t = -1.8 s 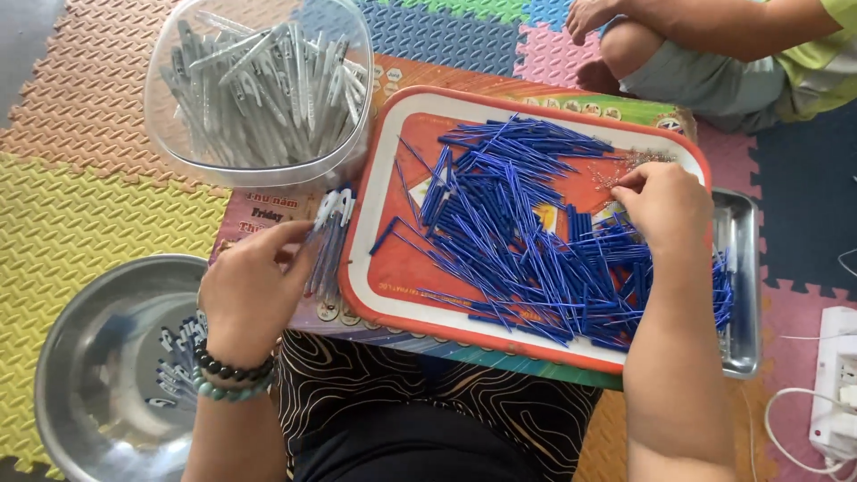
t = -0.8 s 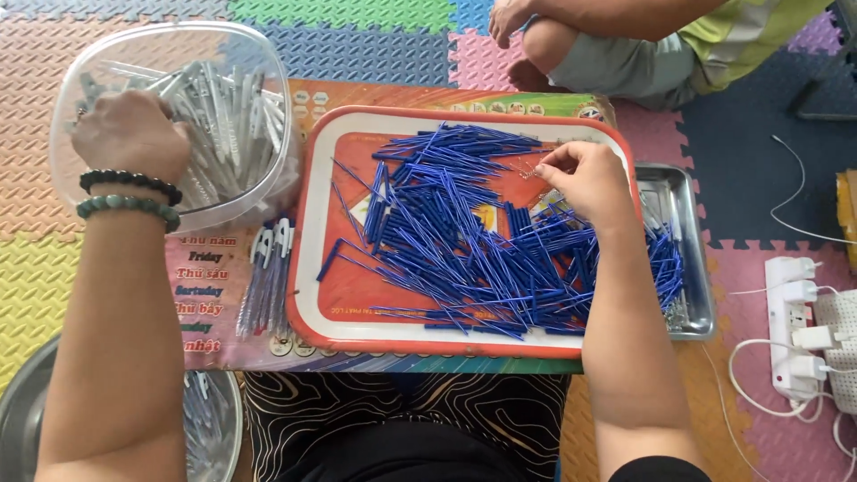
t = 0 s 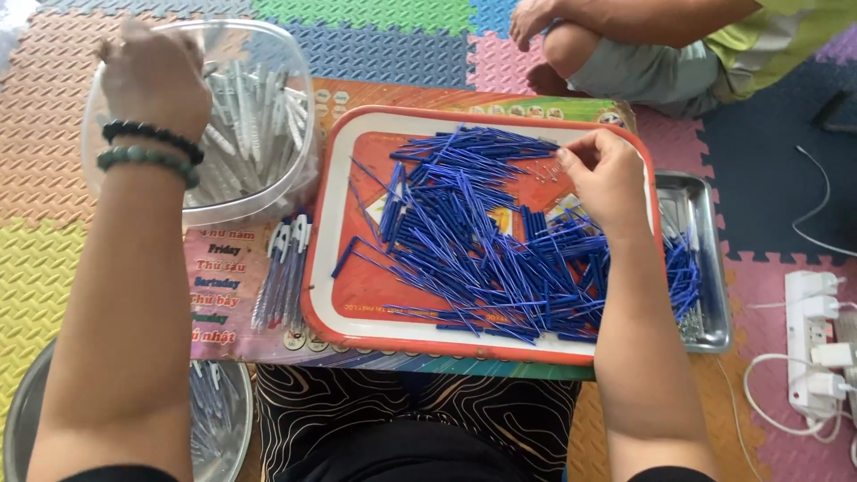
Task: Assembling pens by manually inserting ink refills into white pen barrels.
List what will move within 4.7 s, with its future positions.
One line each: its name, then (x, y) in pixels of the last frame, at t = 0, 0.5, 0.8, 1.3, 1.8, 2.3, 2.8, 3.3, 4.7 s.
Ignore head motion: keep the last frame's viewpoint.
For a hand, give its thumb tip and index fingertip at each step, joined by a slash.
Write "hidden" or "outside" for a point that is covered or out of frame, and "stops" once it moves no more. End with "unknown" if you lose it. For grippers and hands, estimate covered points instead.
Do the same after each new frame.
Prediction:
clear pen barrel with white clip: (137, 37) (468, 205) (474, 208) (464, 202) (441, 193) (447, 196) (465, 212) (460, 206) (456, 203)
blue ink refill: hidden hidden hidden hidden hidden (494, 197) (526, 154) hidden hidden
left hand: (181, 49)/(167, 57) (465, 213)/(472, 189) (468, 222)/(477, 196) (457, 215)/(466, 190) (442, 200)/(442, 178) (445, 205)/(447, 184) (455, 228)/(462, 207) (450, 222)/(459, 198) (450, 219)/(456, 196)
right hand: (563, 156)/(567, 155) (523, 150)/(533, 145) (507, 160)/(515, 155) (496, 168)/(492, 168) (472, 214)/(476, 212) (493, 179)/(490, 174) (551, 136)/(574, 117) (487, 173)/(479, 174) (583, 126)/(605, 105)

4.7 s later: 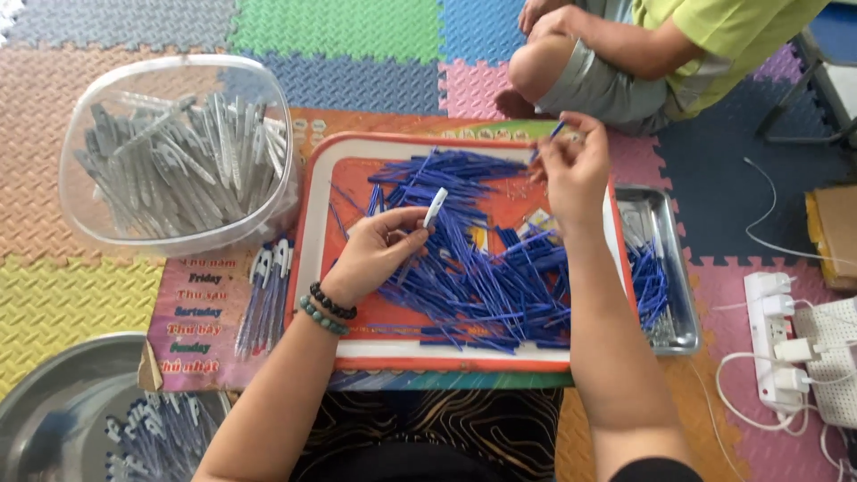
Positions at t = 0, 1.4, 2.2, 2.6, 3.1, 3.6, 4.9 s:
short blue pen plunger: (550, 139) (467, 193) (467, 194) (466, 194) (467, 189) (458, 192) (459, 194)
right hand: (544, 140)/(562, 120) (475, 183)/(471, 175) (476, 178)/(473, 179) (471, 181)/(470, 180) (481, 177)/(472, 175) (462, 184)/(457, 185) (461, 189)/(460, 193)

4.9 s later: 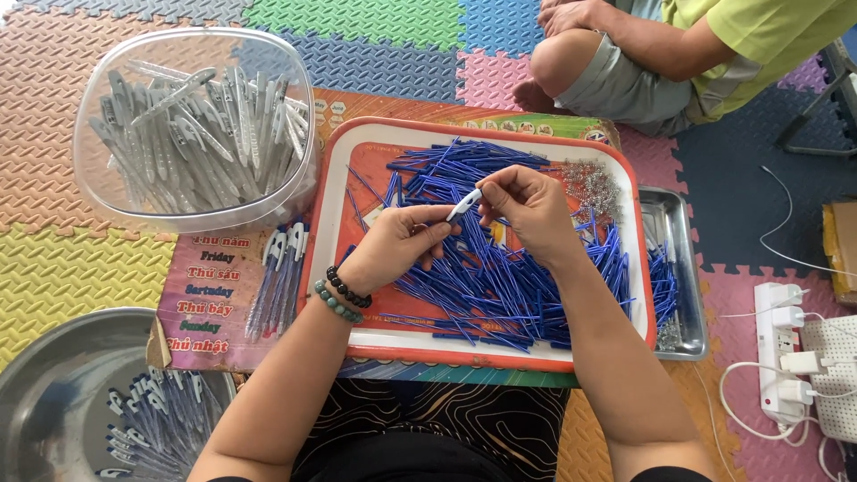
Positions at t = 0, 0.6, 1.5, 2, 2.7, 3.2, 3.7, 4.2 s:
clear pen barrel with white clip: (457, 212) (460, 214) (459, 213) (321, 221) (286, 256) hidden hidden hidden
left hand: (443, 228)/(454, 205) (446, 234)/(455, 209) (445, 230)/(456, 208) (320, 240)/(319, 223) (288, 268)/(268, 247) (243, 117)/(230, 98) (253, 126)/(236, 116) (435, 188)/(432, 145)
right hand: (485, 184)/(483, 188) (486, 178)/(493, 196) (490, 188)/(485, 183) (564, 145)/(570, 144) (553, 214)/(549, 206) (549, 211)/(550, 202) (546, 192)/(547, 185) (515, 180)/(516, 172)

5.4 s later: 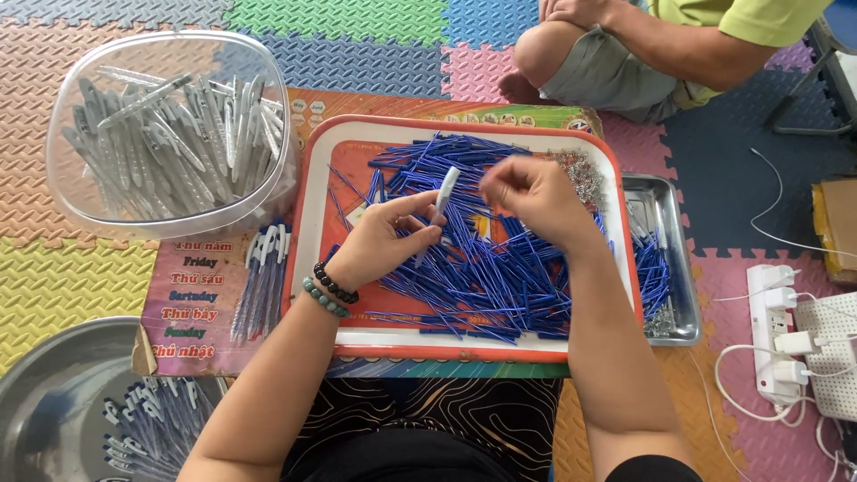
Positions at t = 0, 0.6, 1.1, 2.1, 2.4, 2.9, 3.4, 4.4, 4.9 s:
clear pen barrel with white clip: (441, 201) (441, 199) (450, 210) (453, 205) (448, 198) (425, 181) (449, 190) (425, 183) (433, 188)
blue ink refill: hidden (496, 204) (524, 157) (482, 173) hidden hidden hidden hidden hidden
left hand: (435, 235)/(441, 189) (431, 233)/(437, 188) (434, 240)/(446, 200) (437, 236)/(447, 198) (434, 230)/(442, 190) (423, 210)/(420, 170) (434, 223)/(441, 188) (421, 214)/(420, 177) (428, 216)/(428, 182)
right hand: (483, 181)/(482, 189) (495, 171)/(490, 182) (585, 123)/(573, 120) (497, 152)/(501, 142) (479, 166)/(471, 167) (479, 212)/(482, 204) (482, 162)/(476, 133) (493, 209)/(492, 194) (437, 218)/(445, 202)

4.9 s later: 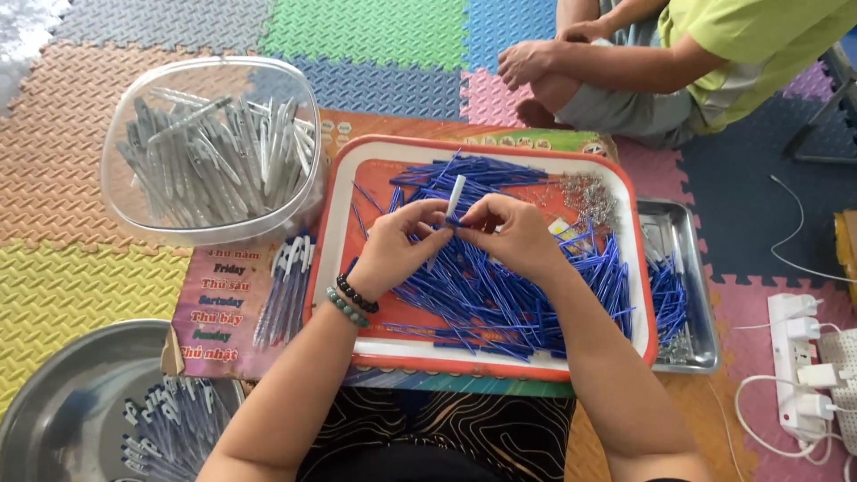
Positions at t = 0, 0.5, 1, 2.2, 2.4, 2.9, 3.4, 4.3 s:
clear pen barrel with white clip: (451, 209) (436, 206) (434, 206) (469, 223) (469, 221) (468, 218) stops
short blue pen plunger: (458, 225) (450, 236) (450, 229) (503, 185) (501, 191) (501, 192) stops
left hand: (446, 235)/(447, 203) (441, 226)/(435, 193) (438, 223)/(432, 191) (454, 249)/(464, 215) stops
right hand: (455, 237)/(463, 222) (452, 250)/(453, 233) (452, 251)/(446, 224) (501, 184)/(514, 162) (515, 177)/(521, 167) (515, 180)/(519, 170) (509, 183)/(501, 181) (499, 188)/(491, 187)

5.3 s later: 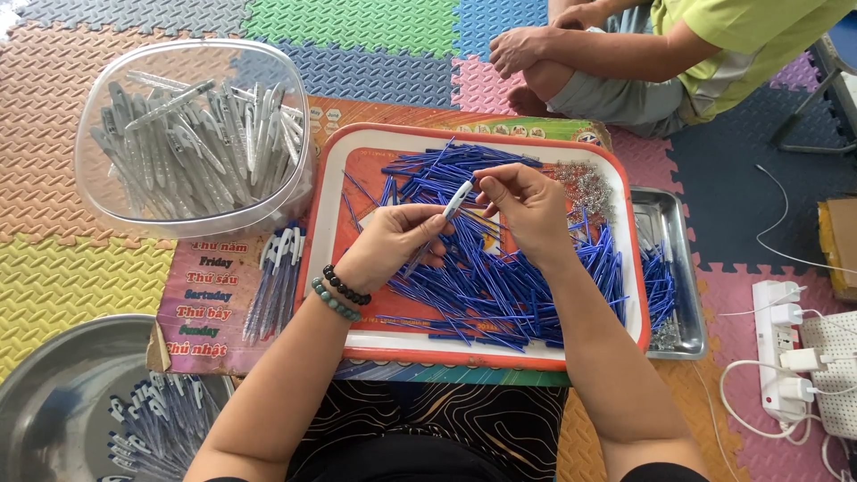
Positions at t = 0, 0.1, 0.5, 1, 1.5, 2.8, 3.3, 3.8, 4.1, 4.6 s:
clear pen barrel with white clip: (451, 209) (451, 208) (448, 203) (426, 204) (286, 251) hidden hidden hidden hidden hidden
clear pen barrel with white clip: hidden hidden hidden hidden hidden hidden (364, 102) (479, 197) stops
left hand: (440, 217)/(449, 209) (439, 216)/(449, 209) (436, 212)/(448, 207) (418, 214)/(422, 201) (290, 268)/(275, 247) (254, 143)/(253, 129) (378, 156)/(369, 102) (469, 220)/(475, 198) (463, 220)/(472, 199) (462, 221)/(470, 199)
right hand: (482, 178)/(477, 175) (479, 181)/(475, 177) (478, 179)/(474, 166) (500, 169)/(497, 159) (549, 200)/(547, 196) (517, 187)/(517, 182) (506, 178)/(508, 172) (521, 155)/(527, 148) (513, 161)/(520, 155) (502, 169)/(510, 164)

